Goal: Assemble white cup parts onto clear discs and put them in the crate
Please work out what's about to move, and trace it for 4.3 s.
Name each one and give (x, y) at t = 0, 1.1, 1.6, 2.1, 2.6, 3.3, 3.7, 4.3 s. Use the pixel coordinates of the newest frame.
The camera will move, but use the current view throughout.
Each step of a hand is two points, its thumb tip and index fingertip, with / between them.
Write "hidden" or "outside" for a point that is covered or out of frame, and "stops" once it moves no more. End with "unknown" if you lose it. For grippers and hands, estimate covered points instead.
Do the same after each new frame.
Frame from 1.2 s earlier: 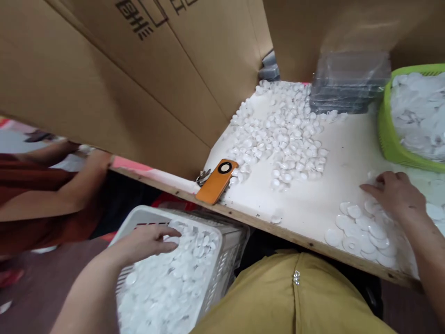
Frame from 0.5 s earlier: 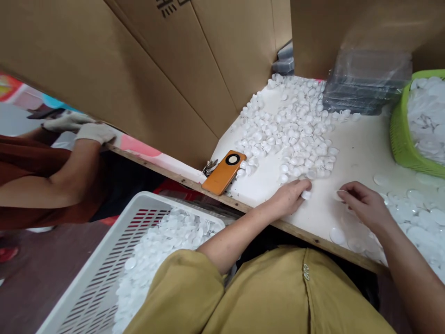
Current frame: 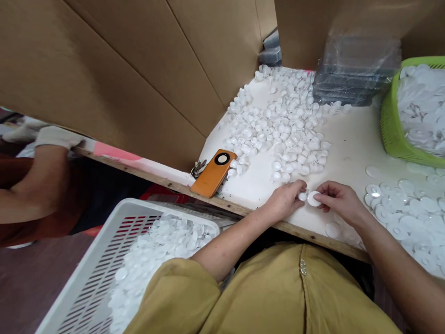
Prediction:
clear round disc: (314, 199) (306, 197) (201, 227) hidden hidden hidden hidden hidden
small white cup part: (302, 197) (303, 194) (199, 226) hidden hidden hidden hidden hidden
clear round disc: hidden hidden hidden (327, 189) (324, 191) (331, 186) (320, 193) (308, 194)
left hand: (303, 203)/(306, 191) (308, 202)/(306, 194) (204, 234)/(211, 222) (271, 187)/(283, 175) (308, 203)/(312, 192) (311, 198)/(313, 189) (306, 201)/(310, 194) (311, 202)/(307, 197)
right hand: (313, 196)/(317, 197) (301, 196)/(308, 195) (366, 171)/(375, 170) (328, 186)/(327, 183) (325, 187)/(325, 185) (332, 182)/(334, 181) (318, 191)/(325, 193) (305, 193)/(313, 192)

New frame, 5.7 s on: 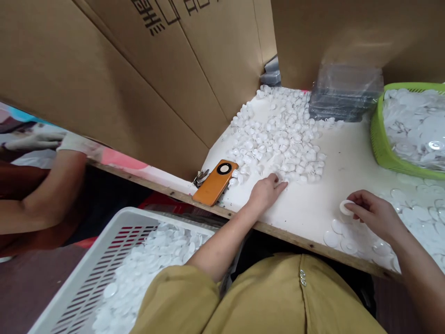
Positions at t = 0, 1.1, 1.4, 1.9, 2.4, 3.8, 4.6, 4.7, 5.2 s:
clear round disc: (347, 207) (302, 200) (302, 200) (299, 202) (300, 201) hidden hidden hidden hidden
small white cup part: (279, 181) (295, 195) (299, 199) (299, 199) (298, 200) hidden hidden hidden hidden
clear round disc: hidden hidden hidden hidden hidden (366, 202) (393, 186) (407, 187) (423, 184)
left hand: (285, 184)/(280, 183) (306, 205)/(303, 201) (303, 209)/(302, 204) (299, 210)/(299, 204) (302, 207)/(300, 201) (246, 183)/(250, 182) (321, 194)/(326, 196) (333, 192)/(338, 193) (359, 193)/(365, 193)
right hand: (346, 204)/(349, 203) (301, 197)/(308, 199) (301, 198)/(308, 199) (299, 199)/(305, 201) (299, 200)/(306, 200) (366, 197)/(366, 196) (395, 184)/(396, 185) (411, 184)/(411, 187) (430, 182)/(426, 185)

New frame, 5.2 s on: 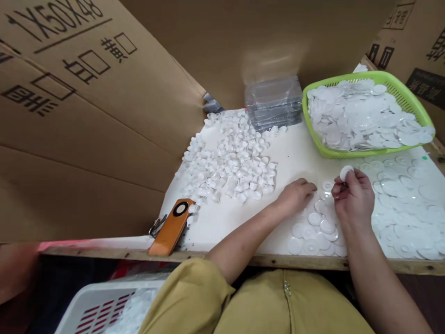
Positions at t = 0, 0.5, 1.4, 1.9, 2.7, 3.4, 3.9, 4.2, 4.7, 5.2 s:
clear round disc: (347, 173) (307, 190) (304, 193) (297, 195) (260, 218) (258, 215) hidden hidden hidden hidden
left hand: (311, 193)/(317, 191) (258, 221)/(259, 208) (259, 223)/(260, 215) (261, 225)/(261, 217) (267, 221)/(260, 219) (261, 222)/(260, 214) unknown
right hand: (348, 171)/(352, 172) (305, 189)/(308, 185) (300, 193)/(308, 187) (292, 194)/(300, 194) (256, 218)/(264, 214) (256, 216)/(262, 211) (319, 188)/(327, 181) (327, 185)/(330, 187) (282, 208)/(282, 209) (287, 209)/(286, 209)

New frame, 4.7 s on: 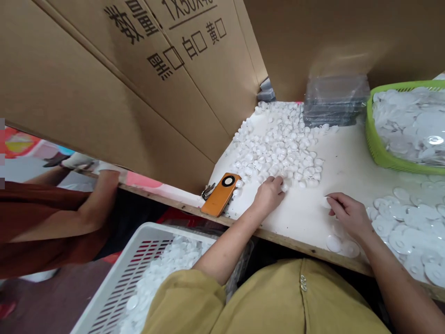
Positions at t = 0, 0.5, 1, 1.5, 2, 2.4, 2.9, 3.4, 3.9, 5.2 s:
clear round disc: (327, 197) (330, 205) (329, 206) (297, 212) (297, 210) (222, 235) hidden hidden hidden hidden
small white cup part: hidden (284, 195) (297, 209) (294, 211) (295, 206) (221, 234) hidden hidden hidden hidden
clear round disc: hidden hidden hidden hidden hidden hidden hidden (333, 212) (300, 213) hidden
small white cup part: hidden hidden hidden hidden hidden hidden (285, 186) (300, 203) hidden hidden
left hand: (281, 192)/(283, 185) (286, 199)/(287, 194) (298, 215)/(300, 203) (302, 218)/(298, 213) (297, 213)/(294, 207) (227, 236)/(227, 237) (283, 191)/(284, 185) (301, 205)/(302, 199) (303, 218)/(300, 211) unknown
right hand: (331, 200)/(327, 202) (334, 203)/(330, 203) (329, 203)/(330, 206) (294, 210)/(302, 210) (294, 209)/(300, 206) (354, 203)/(359, 204) (388, 207)/(386, 207) (337, 209)/(336, 204) (301, 212)/(306, 213) (375, 209)/(388, 216)

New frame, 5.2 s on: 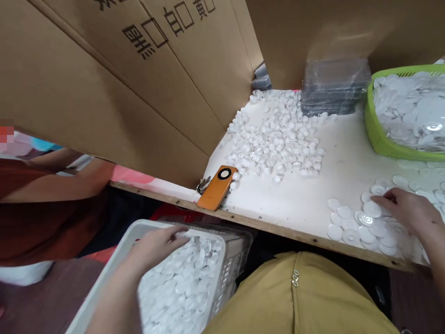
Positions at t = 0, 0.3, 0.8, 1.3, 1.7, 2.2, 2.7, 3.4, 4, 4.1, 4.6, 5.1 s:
clear round disc: hidden (366, 190) (336, 193) (311, 196) (299, 197) (300, 199) (201, 248) hidden hidden hidden hidden hidden
small white cup part: hidden hidden (297, 194) (296, 196) (296, 195) (296, 195) (199, 248) hidden hidden hidden hidden hidden
clear round disc: hidden hidden (317, 186) (317, 186) (317, 186) (317, 186) (317, 186) (319, 182) (321, 179) (321, 177) (320, 185) (303, 197)
small white cup part: hidden hidden hidden hidden hidden hidden hidden hidden (292, 177) (290, 175) (296, 195) (298, 197)
right hand: (373, 197)/(385, 203) (368, 195)/(378, 198) (339, 194)/(340, 191) (312, 195)/(312, 195) (295, 194)/(303, 197) (297, 195)/(304, 196) (318, 187)/(322, 186) (317, 185)/(317, 185) (326, 182)/(323, 182) (326, 181)/(324, 179) (320, 185)/(319, 183) (302, 196)/(306, 196)

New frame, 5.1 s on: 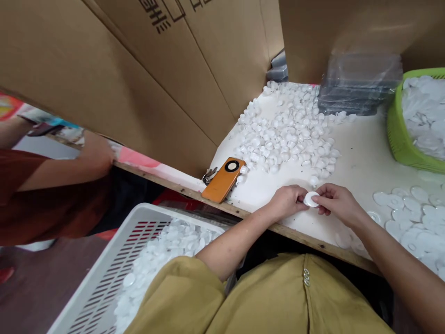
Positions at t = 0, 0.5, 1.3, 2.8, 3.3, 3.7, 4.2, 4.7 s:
clear round disc: hidden hidden (379, 193) (332, 185) (318, 200) (317, 199) (297, 193) hidden
small white cup part: hidden hidden hidden (320, 198) (313, 199) (315, 197) (296, 192) hidden
left hand: (308, 208)/(308, 202) (310, 210)/(306, 200) (203, 236)/(204, 228) (317, 208)/(320, 189) (323, 206)/(317, 199) (323, 207)/(316, 198) (297, 201)/(292, 200) (220, 211)/(224, 209)
right hand: (313, 198)/(317, 199) (305, 200)/(313, 196) (376, 194)/(378, 189) (330, 183)/(336, 184) (314, 197)/(323, 198) (315, 199)/(324, 197) (326, 194)/(331, 196) (336, 193)/(334, 196)

